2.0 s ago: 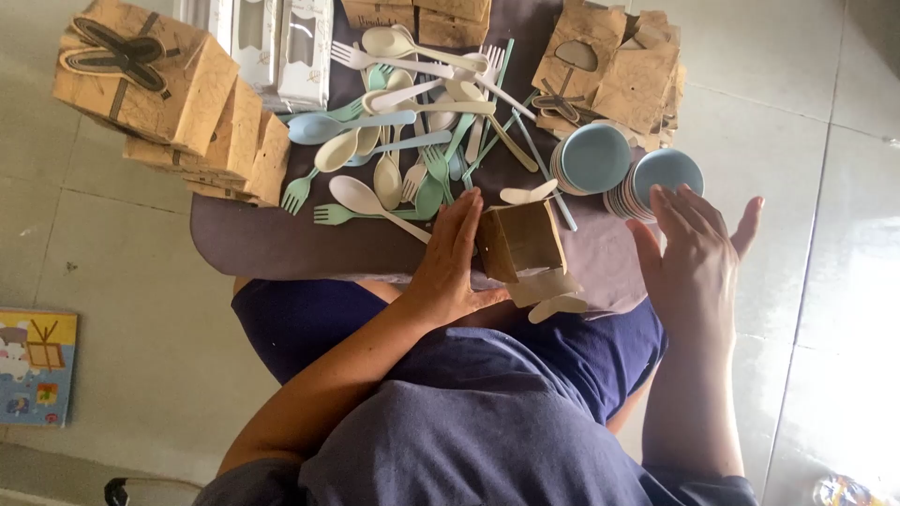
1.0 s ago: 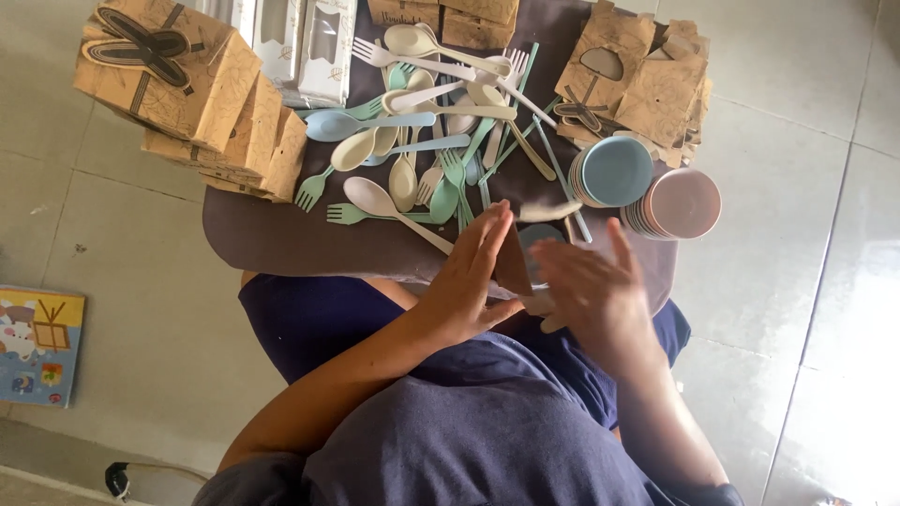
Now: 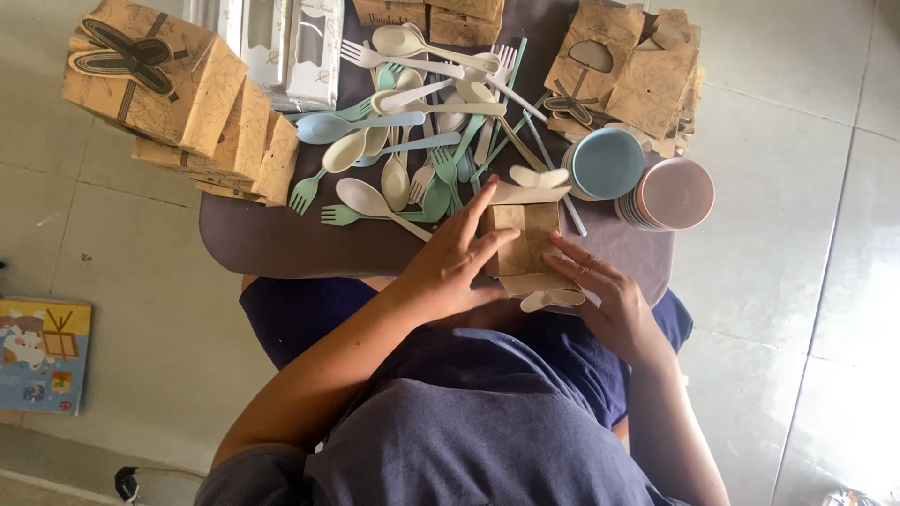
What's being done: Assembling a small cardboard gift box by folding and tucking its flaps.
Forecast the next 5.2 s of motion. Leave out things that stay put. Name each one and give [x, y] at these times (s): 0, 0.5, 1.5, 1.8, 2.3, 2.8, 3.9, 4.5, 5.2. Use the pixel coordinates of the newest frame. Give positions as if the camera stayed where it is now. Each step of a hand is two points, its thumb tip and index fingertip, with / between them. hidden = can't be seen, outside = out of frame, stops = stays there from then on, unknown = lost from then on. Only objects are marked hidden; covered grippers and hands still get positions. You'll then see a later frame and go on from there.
small brown cardboard gift box: [526, 243] [524, 239] [521, 244] [520, 245] [522, 245] [520, 247] [517, 237] [531, 228] [535, 224]
left hand: [501, 295]/[517, 232] [509, 277]/[515, 227] [504, 229]/[489, 203] [497, 223]/[481, 232] [492, 225]/[486, 201] [495, 241]/[484, 204] [484, 235]/[469, 216] [487, 247]/[482, 221] [482, 257]/[498, 211]
right hand: [561, 293]/[544, 255] [554, 269]/[545, 250] [548, 213]/[553, 204] [546, 210]/[549, 207] [546, 222]/[555, 208] [541, 241]/[555, 213] [573, 267]/[572, 244] [536, 286]/[567, 232] [519, 267]/[564, 213]

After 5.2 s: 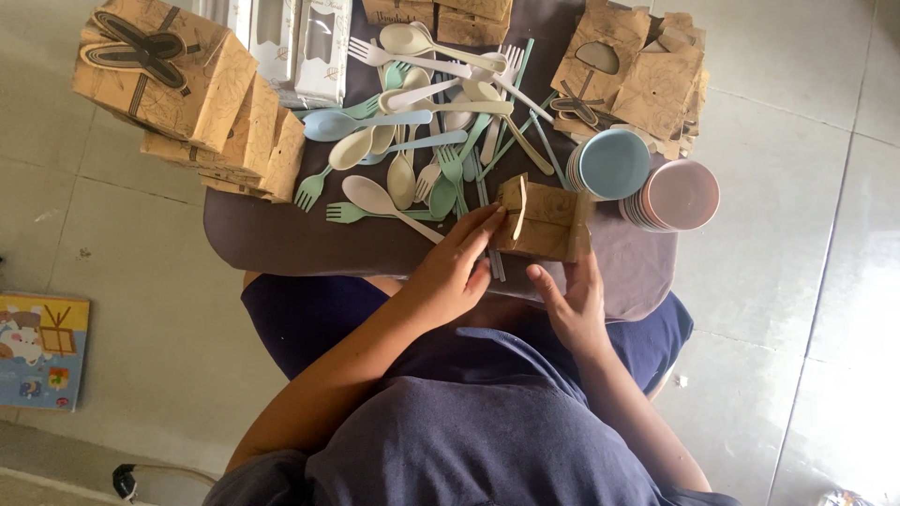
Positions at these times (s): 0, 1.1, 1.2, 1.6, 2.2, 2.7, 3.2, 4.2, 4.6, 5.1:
left hand: [488, 256]/[506, 210] [537, 222]/[553, 166] [535, 216]/[551, 171] [533, 229]/[530, 213] [545, 197]/[535, 199] [548, 195]/[546, 204] [548, 198]/[550, 202] [553, 204]/[555, 201] [547, 208]/[548, 207] [549, 212]/[545, 208]
right hand: [525, 267]/[570, 213] [524, 251]/[562, 210] [537, 250]/[561, 204] [562, 233]/[572, 214] [563, 245]/[569, 240] [572, 242]/[581, 246] [568, 239]/[579, 242] [576, 239]/[589, 245] [583, 234]/[581, 239] [577, 246]/[586, 233]

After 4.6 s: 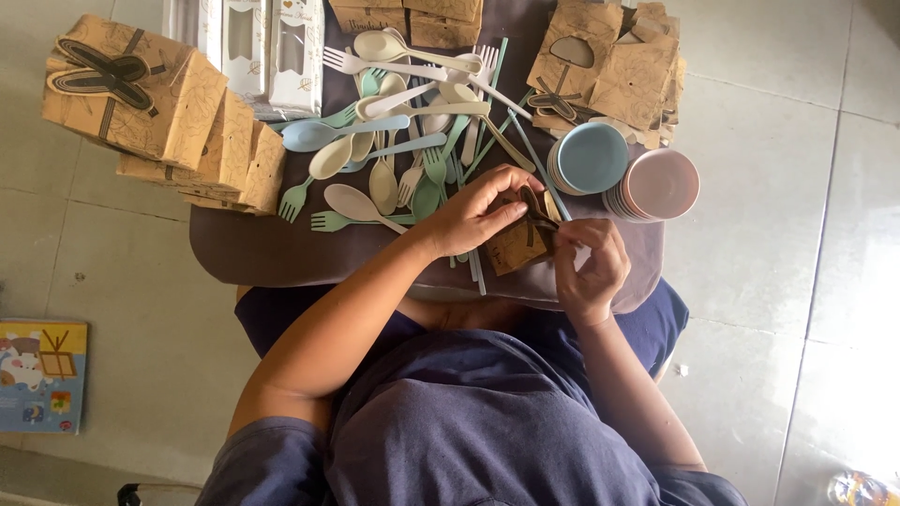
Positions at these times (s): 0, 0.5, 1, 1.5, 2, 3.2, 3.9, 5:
left hand: [527, 203]/[528, 203] [530, 208]/[526, 204] [519, 194]/[530, 177] [498, 209]/[534, 165] [527, 235]/[529, 232] [508, 236]/[507, 230] [509, 236]/[500, 225] [525, 263]/[509, 199]
right hand: [566, 228]/[563, 232] [560, 240]/[567, 226] [548, 242]/[556, 245] [551, 248]/[538, 238] [539, 230]/[546, 222] [549, 238]/[548, 229] [524, 230]/[518, 222] [528, 235]/[531, 200]

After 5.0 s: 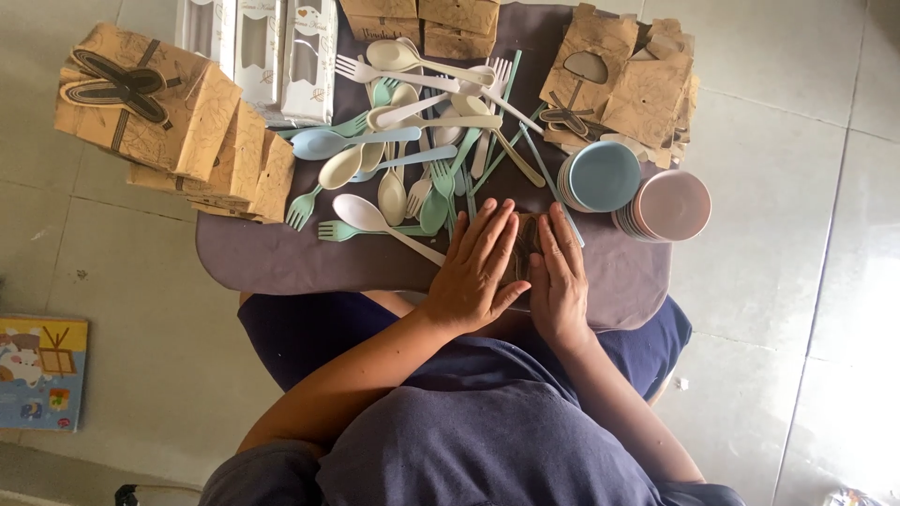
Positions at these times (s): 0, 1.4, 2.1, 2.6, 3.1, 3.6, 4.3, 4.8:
left hand: [532, 281]/[519, 217] [531, 295]/[496, 211] [530, 295]/[508, 219] [529, 290]/[510, 219] [532, 294]/[516, 223] [527, 290]/[518, 226] stops
right hand: [536, 253]/[541, 218] [542, 300]/[552, 237] [541, 291]/[544, 239] [536, 282]/[547, 239] [546, 270]/[541, 250] [550, 262]/[540, 257] [534, 290]/[541, 252] [534, 287]/[540, 252]

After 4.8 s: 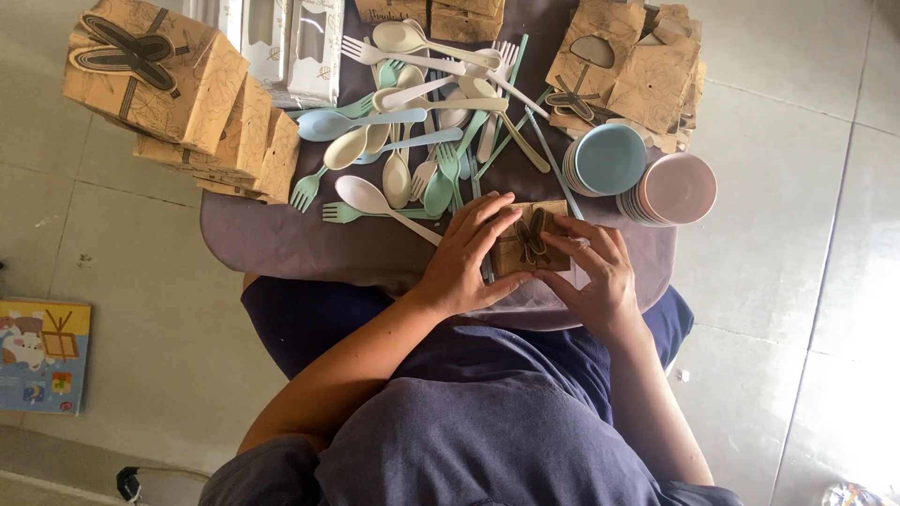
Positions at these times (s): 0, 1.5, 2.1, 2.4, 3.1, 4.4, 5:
small brown cardboard gift box: [532, 239] [529, 240] [527, 239] [527, 239] [530, 240] [528, 240] [496, 255]
left hand: [533, 276]/[524, 211] [530, 276]/[524, 211] [536, 277]/[525, 213] [535, 271]/[528, 213] [530, 267]/[528, 219] [489, 250]/[489, 199] [469, 246]/[491, 235]
right hand: [537, 269]/[545, 233] [550, 256]/[549, 224] [543, 242]/[538, 241] [544, 248]/[540, 245] [538, 268]/[538, 231] [501, 279]/[571, 222] [473, 336]/[545, 226]

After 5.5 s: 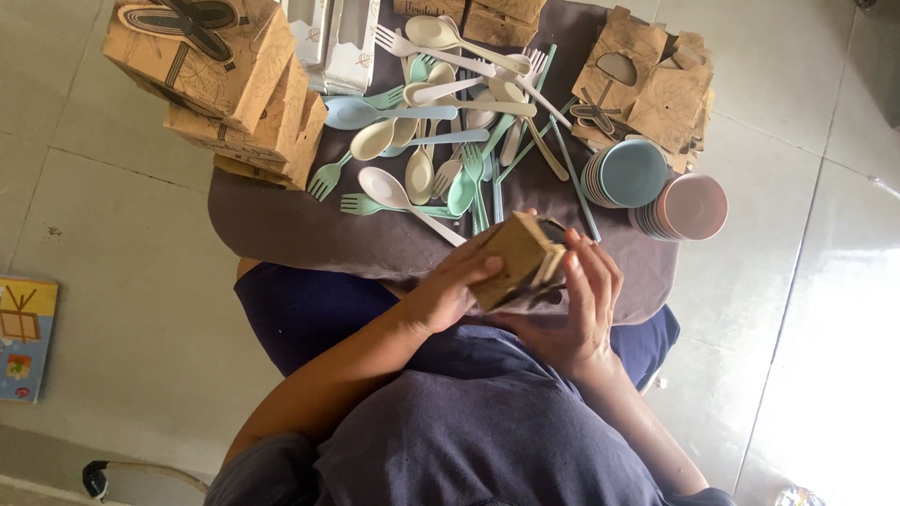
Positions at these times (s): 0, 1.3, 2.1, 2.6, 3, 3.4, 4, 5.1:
small brown cardboard gift box: [519, 263] [560, 244] [553, 243] [555, 232] [503, 200] [498, 222] outside outside
left hand: [508, 264]/[537, 231] [534, 279]/[508, 236] [528, 260]/[509, 215] [514, 251]/[493, 182] [470, 224]/[464, 168] [471, 257]/[453, 172] [335, 276]/[355, 226] [409, 270]/[432, 235]
right hand: [486, 318]/[572, 253] [595, 286]/[622, 225] [567, 268]/[607, 231] [565, 259]/[618, 222] [511, 281]/[552, 221] [523, 254]/[549, 174] outside [664, 80]/[689, 43]

